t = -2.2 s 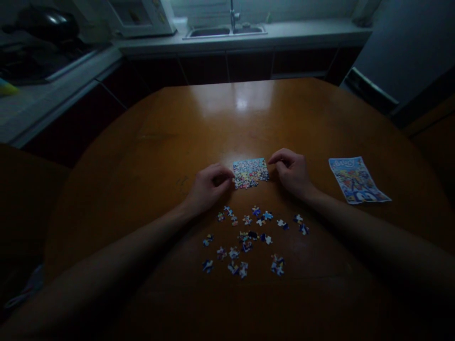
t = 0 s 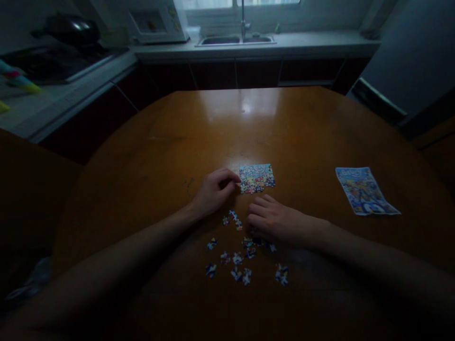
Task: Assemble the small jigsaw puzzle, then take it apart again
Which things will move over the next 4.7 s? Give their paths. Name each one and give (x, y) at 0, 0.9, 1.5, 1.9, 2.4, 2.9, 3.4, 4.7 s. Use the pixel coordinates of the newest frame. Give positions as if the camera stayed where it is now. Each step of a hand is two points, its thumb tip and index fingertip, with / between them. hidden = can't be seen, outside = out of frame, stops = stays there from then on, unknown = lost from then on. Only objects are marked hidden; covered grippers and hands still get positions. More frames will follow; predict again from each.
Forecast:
small whitish jigsaw piece: (250, 227) (264, 188) stops
left hand: (234, 182)/(239, 184) (235, 183)/(240, 185) (240, 188)/(246, 190) (246, 202)/(258, 194) (249, 208)/(261, 199) (249, 208)/(261, 198) (248, 207)/(261, 198) (242, 189)/(250, 191)
right hand: (251, 230)/(252, 229) (268, 191)/(264, 194) (274, 172)/(273, 169) (269, 180)/(266, 176) (266, 190)/(261, 190) (267, 191)/(264, 194) (276, 174)/(272, 175) (277, 168)/(272, 180)

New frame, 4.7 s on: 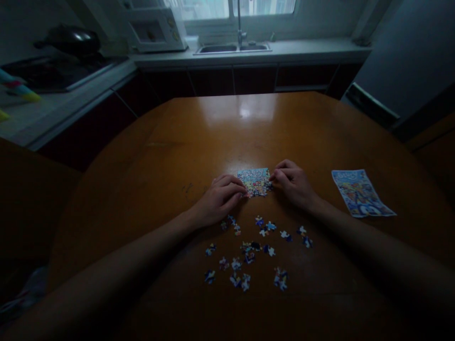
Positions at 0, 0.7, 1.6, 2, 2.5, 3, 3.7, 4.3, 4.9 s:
left hand: (241, 193)/(249, 195) (240, 193)/(248, 194) (237, 193)/(243, 193) (236, 193)/(242, 193) (231, 185)/(239, 192) stops
right hand: (275, 172)/(270, 184) (275, 172)/(270, 181) (288, 166)/(282, 160) (287, 167)/(282, 161) (288, 171)/(281, 162) (288, 170)/(280, 174) (288, 172)/(279, 176) (276, 185)/(266, 190) (281, 180)/(270, 186)

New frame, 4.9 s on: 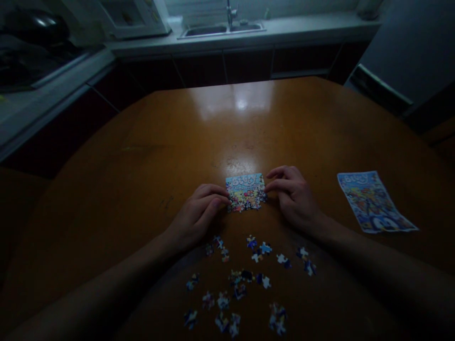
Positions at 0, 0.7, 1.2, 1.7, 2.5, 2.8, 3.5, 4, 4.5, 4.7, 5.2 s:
left hand: (220, 200)/(232, 207) (220, 200)/(232, 207) (220, 200)/(232, 207) (222, 200)/(232, 207) (218, 200)/(229, 195) (224, 204)/(230, 197) (230, 210)/(232, 200) (229, 209)/(231, 200) stops
right hand: (278, 188)/(265, 196) (272, 197)/(258, 205) (278, 188)/(266, 197) (279, 186)/(268, 194) (279, 184)/(269, 192) (276, 185)/(268, 190) (271, 196)/(259, 182) (271, 196)/(258, 183) (269, 195)/(259, 184) (269, 195)/(259, 184) (276, 179)/(271, 179)

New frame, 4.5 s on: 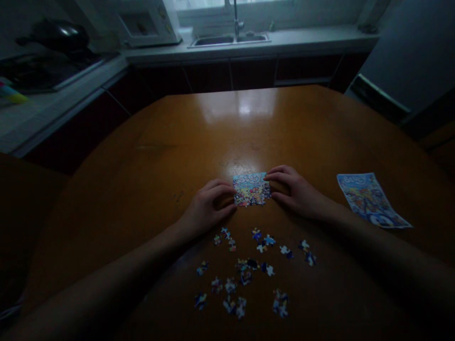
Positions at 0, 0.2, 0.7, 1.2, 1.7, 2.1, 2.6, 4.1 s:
left hand: (235, 204)/(237, 195) (235, 204)/(237, 195) (234, 202)/(237, 195) (235, 201)/(238, 202) (234, 199)/(236, 201) (234, 198)/(234, 203) (234, 199)/(237, 201) (234, 253)/(232, 251)
right hand: (272, 193)/(264, 182) (273, 193)/(264, 182) (280, 178)/(275, 178) (291, 172)/(283, 172) (290, 173)/(282, 173) stops

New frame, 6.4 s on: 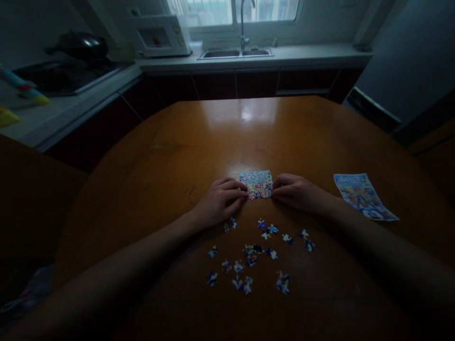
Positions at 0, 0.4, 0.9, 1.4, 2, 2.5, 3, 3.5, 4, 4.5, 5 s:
left hand: (244, 199)/(251, 198) (244, 198)/(252, 198) (243, 198)/(251, 199) (243, 198)/(250, 198) (245, 199)/(251, 197) (242, 198)/(244, 192) (240, 195)/(239, 193) (240, 193)/(242, 193) (241, 194)/(241, 193) (239, 190)/(240, 191) (239, 189)/(241, 191)
right hand: (275, 197)/(272, 201) (275, 197)/(273, 201) (282, 186)/(277, 193) (281, 184)/(275, 190) (280, 187)/(274, 193) (276, 195)/(266, 186) (275, 194)/(266, 186) (274, 194)/(266, 187) (274, 193)/(265, 188) (278, 181)/(274, 181) (280, 181)/(275, 182)

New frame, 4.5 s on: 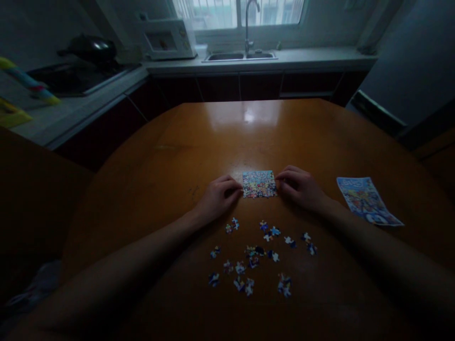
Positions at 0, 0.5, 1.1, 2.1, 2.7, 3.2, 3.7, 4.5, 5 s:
right hand: (280, 184)/(276, 183) (283, 183)/(278, 184) (283, 183)/(277, 183) (281, 183)/(277, 184) (280, 183)/(277, 184) (281, 183)/(277, 184) (281, 184)/(277, 185) (242, 268)/(241, 268) (247, 266)/(246, 268)

